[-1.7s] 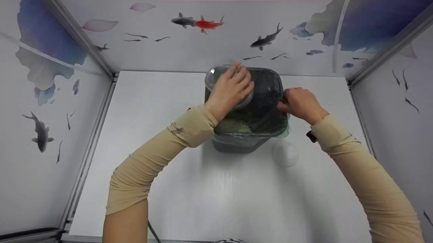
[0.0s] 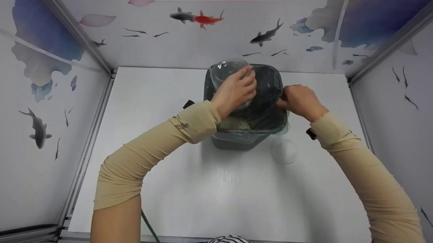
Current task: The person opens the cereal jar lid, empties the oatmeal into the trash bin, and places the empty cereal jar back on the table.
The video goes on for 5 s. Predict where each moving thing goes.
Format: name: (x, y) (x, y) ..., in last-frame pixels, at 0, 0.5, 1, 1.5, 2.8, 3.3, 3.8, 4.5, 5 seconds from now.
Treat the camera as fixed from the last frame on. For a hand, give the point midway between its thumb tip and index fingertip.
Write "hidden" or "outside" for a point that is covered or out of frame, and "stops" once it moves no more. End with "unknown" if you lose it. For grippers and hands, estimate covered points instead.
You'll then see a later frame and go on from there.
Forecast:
clear plastic cereal jar: (231, 82) (229, 80) (230, 81) (230, 82) (202, 77) (181, 94) (176, 122) (201, 156) (223, 162)
right hand: (287, 103) (287, 103) (286, 103) (286, 102) (296, 109) (295, 112) (295, 121) (290, 133) (287, 135)

